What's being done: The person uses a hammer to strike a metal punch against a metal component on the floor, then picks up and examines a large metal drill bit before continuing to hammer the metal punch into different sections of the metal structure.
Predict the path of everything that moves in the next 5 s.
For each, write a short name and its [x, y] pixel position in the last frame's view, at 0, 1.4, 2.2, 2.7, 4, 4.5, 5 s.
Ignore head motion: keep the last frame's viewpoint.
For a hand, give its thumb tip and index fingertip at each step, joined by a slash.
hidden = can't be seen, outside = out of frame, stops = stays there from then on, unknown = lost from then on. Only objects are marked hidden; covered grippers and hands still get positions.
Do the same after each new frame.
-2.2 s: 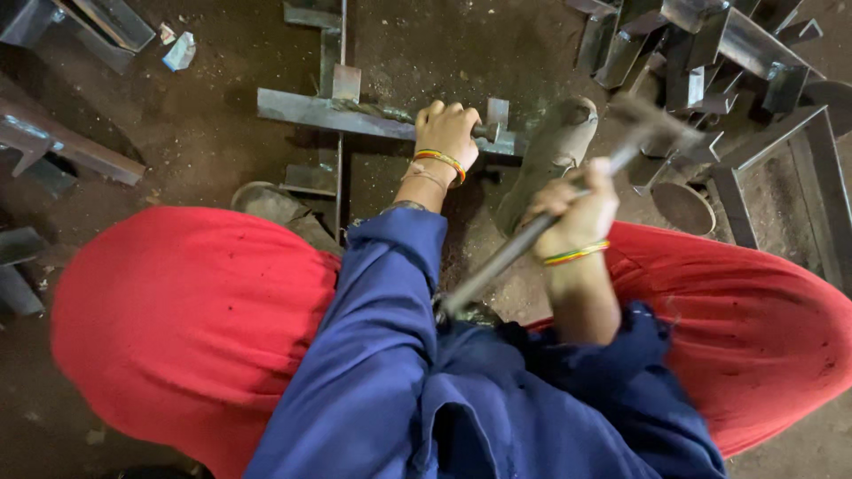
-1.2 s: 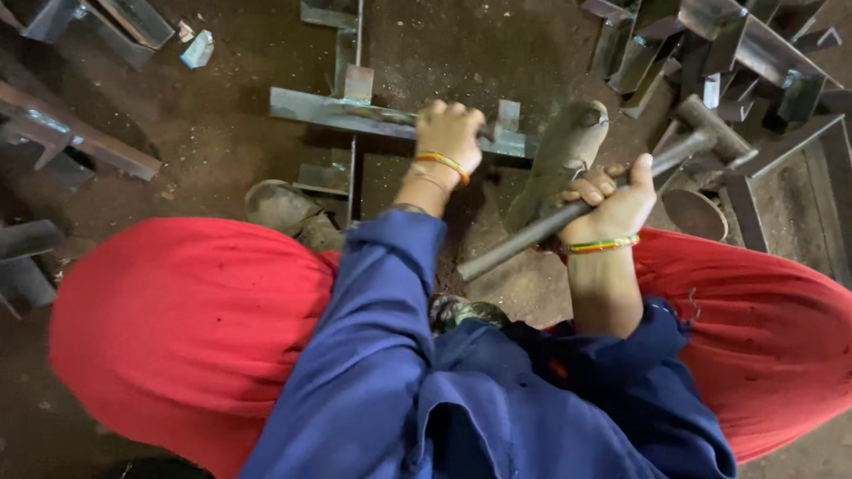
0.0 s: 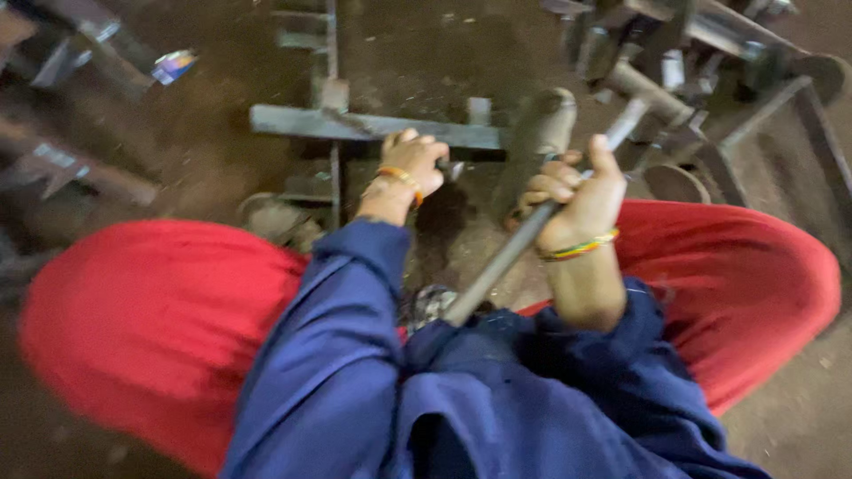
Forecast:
steel hammer with pipe handle: [586, 170] [789, 192] [801, 106] [787, 112] [560, 154] [506, 161] [550, 165]
metal punch (large drill bit): [397, 149] [411, 202] stops
angle iron bar with welded tabs: [378, 129] [366, 124] [374, 71] hidden outside outside hidden
left hand: [428, 176]/[437, 167] [377, 149]/[373, 98] [378, 85]/[380, 62] outside [14, 138]/outside outside outside/[5, 184]
right hand: [606, 135]/[581, 161] [835, 90]/[837, 109] [823, 83]/[815, 95] [810, 79]/[804, 87] [542, 60]/[564, 87] [444, 52]/[462, 75] [431, 43]/[443, 63]

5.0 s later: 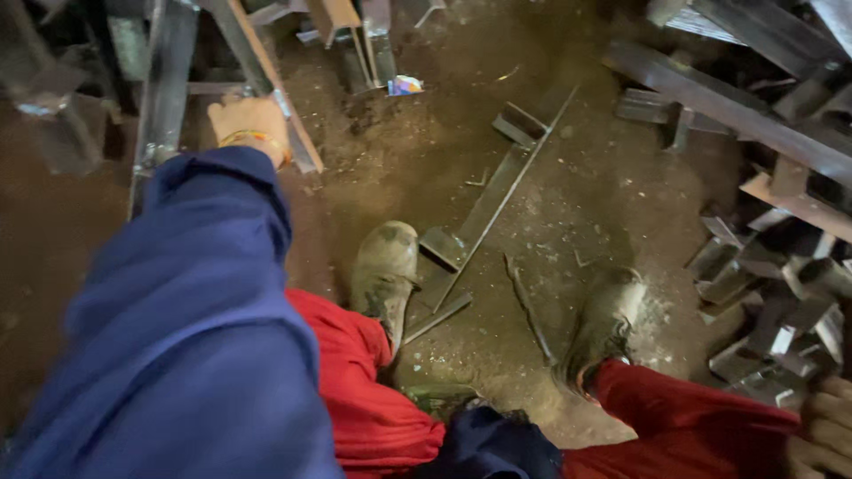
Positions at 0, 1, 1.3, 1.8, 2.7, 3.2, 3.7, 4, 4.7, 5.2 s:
angle iron bar with welded tabs: [165, 90] [555, 286] [594, 302] [603, 292] [603, 292] [603, 292] [603, 292] [586, 270] [545, 278] [530, 273]
dark angle iron bar with welded brackets: [498, 197] [498, 197] [498, 197] [498, 197] [512, 218] [502, 217] [503, 213] [494, 227] stops
left hand: [271, 118]/[270, 121] [604, 304]/[595, 300] [663, 342]/[646, 325] [523, 298]/[489, 260] [501, 309]/[479, 270] [484, 301]/[468, 282] [497, 293]/[496, 274] [563, 276]/[578, 259] [543, 306]/[540, 304] [552, 300]/[561, 296]
right hand: [823, 327]/[823, 348] outside outside outside outside outside outside outside outside outside

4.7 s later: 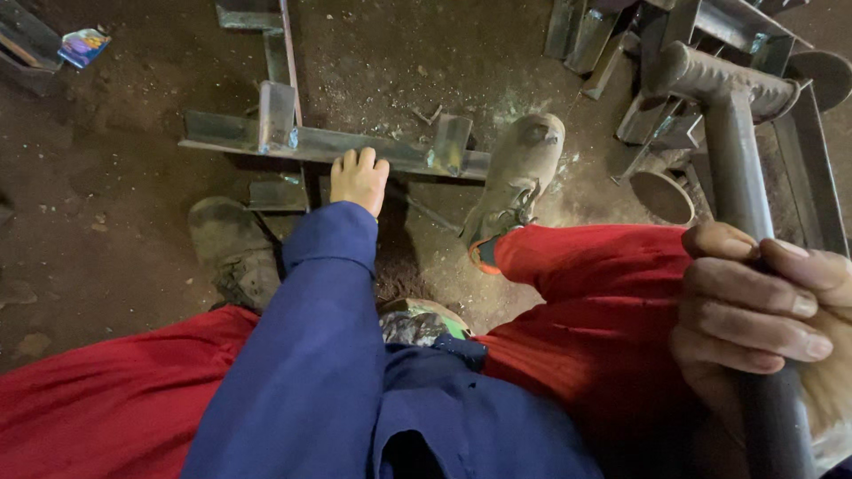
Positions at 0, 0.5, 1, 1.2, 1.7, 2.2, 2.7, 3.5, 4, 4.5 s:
steel hammer with pipe handle: [754, 259] [760, 253] [752, 259] [754, 259] [757, 255] [775, 287] [810, 374] [722, 374] [736, 399] [747, 414]
metal punch (large drill bit): [419, 208] [419, 208] [419, 208] [419, 208] [419, 208] [422, 220] [444, 295] [433, 456] [499, 415] [533, 328]
angle iron bar with welded tabs: [339, 148] [330, 150] [353, 161] [344, 174] [340, 170] [353, 172] stops
left hand: [380, 173]/[378, 172] [381, 162]/[389, 153] [394, 154]/[398, 148] [398, 173]/[401, 167] [397, 201]/[397, 181] [435, 214]/[409, 223] [435, 273]/[405, 271] [423, 280]/[406, 265] [460, 224]/[433, 224] [467, 174]/[452, 161]
right hand: [784, 239]/[772, 267] [778, 270]/[767, 286] [783, 282]/[757, 289] [763, 278]/[754, 290] [788, 272]/[760, 282] [796, 299]/[798, 324] outside/[828, 304] [759, 300]/[758, 328] [771, 325]/[769, 346] [778, 326]/[779, 354]

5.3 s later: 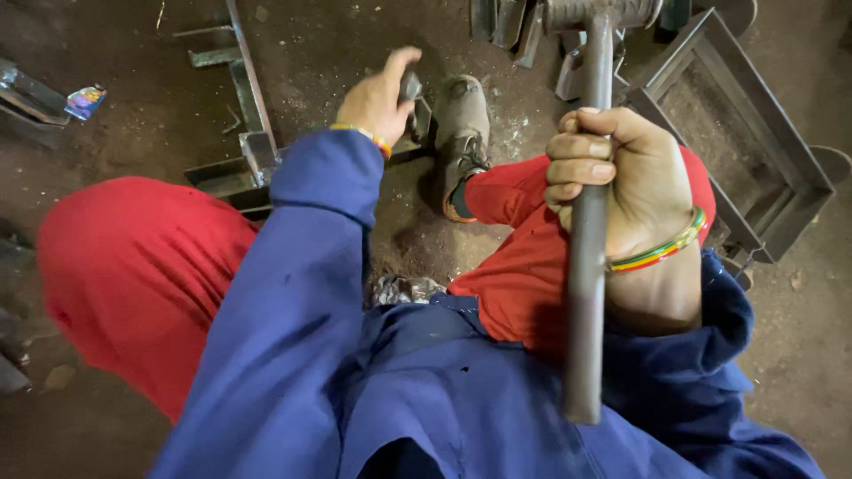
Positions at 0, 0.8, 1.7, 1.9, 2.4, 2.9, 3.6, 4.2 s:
steel hammer with pipe handle: [590, 193] [566, 159] [527, 140] [525, 135] [521, 128] [510, 137] [479, 144] [478, 146]
metal punch (large drill bit): [411, 100] [414, 70] [408, 52] [418, 70] [425, 69] [418, 62] [396, 64] [375, 77]
left hand: [410, 98]/[412, 60] [428, 79]/[418, 52] [414, 63]/[408, 47] [426, 76]/[421, 54] [428, 80]/[424, 59] [426, 75]/[416, 53] [407, 79]/[398, 59] [386, 84]/[378, 64]
right hand: [590, 114]/[584, 129] [556, 122]/[552, 145] [518, 127]/[514, 150] [517, 130]/[512, 152] [500, 138]/[495, 147] [501, 130]/[497, 153] [463, 141]/[463, 162] [471, 138]/[468, 160]

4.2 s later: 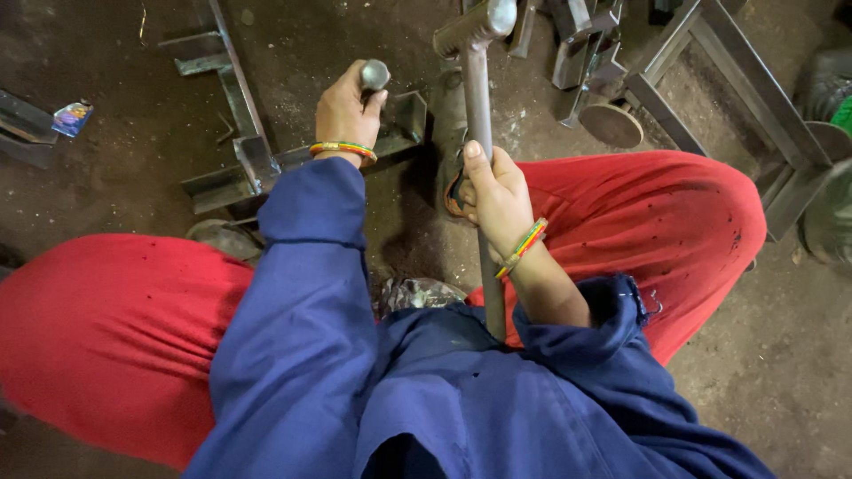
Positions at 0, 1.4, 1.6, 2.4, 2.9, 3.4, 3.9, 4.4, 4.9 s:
steel hammer with pipe handle: [481, 153] [459, 149] [472, 145] [539, 138] [526, 141] [441, 153] [452, 141] [501, 140] [516, 127]
metal punch (large drill bit): [373, 87] [395, 90] [389, 91] [379, 84] [390, 86] [386, 82] [392, 84] [382, 82] [386, 79]
left hand: [384, 92]/[375, 72] [400, 101]/[390, 81] [396, 101]/[386, 82] [389, 93]/[380, 75] [398, 96]/[387, 76] [398, 95]/[391, 69] [397, 96]/[388, 71] stops
right hand: [473, 146]/[471, 168] [454, 146]/[464, 163] [463, 145]/[462, 159] [545, 140]/[524, 161] [527, 142]/[512, 164] [430, 152]/[450, 168] [443, 144]/[449, 163] [502, 128]/[490, 155] [480, 145]/[483, 156]

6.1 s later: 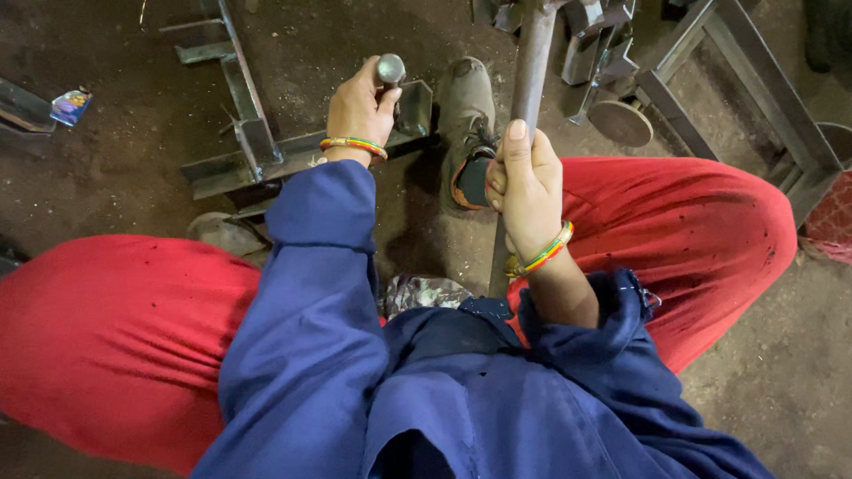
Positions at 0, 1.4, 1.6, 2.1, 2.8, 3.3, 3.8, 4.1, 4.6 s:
steel hammer with pipe handle: [522, 126] [527, 121] [523, 120] [523, 133] [457, 148] [539, 139] [577, 132] [596, 136] [499, 123]
metal punch (large drill bit): [387, 79] [390, 92] [396, 96] [400, 99] [393, 102] [410, 107] [418, 96] [420, 100] [405, 96]
left hand: [400, 89]/[390, 67] [403, 110]/[397, 86] [403, 109]/[399, 83] [405, 113]/[398, 86] [401, 112]/[393, 85] [414, 116]/[411, 91] [421, 108]/[418, 85] [423, 109]/[419, 85] [416, 104]/[406, 83]
right hand: [522, 126]/[508, 155] [525, 123]/[510, 152] [522, 123]/[508, 153] [495, 158]/[497, 162] [446, 162]/[462, 177] [531, 155]/[519, 164] [554, 159]/[535, 162] [567, 170]/[545, 170] [490, 142]/[485, 160]

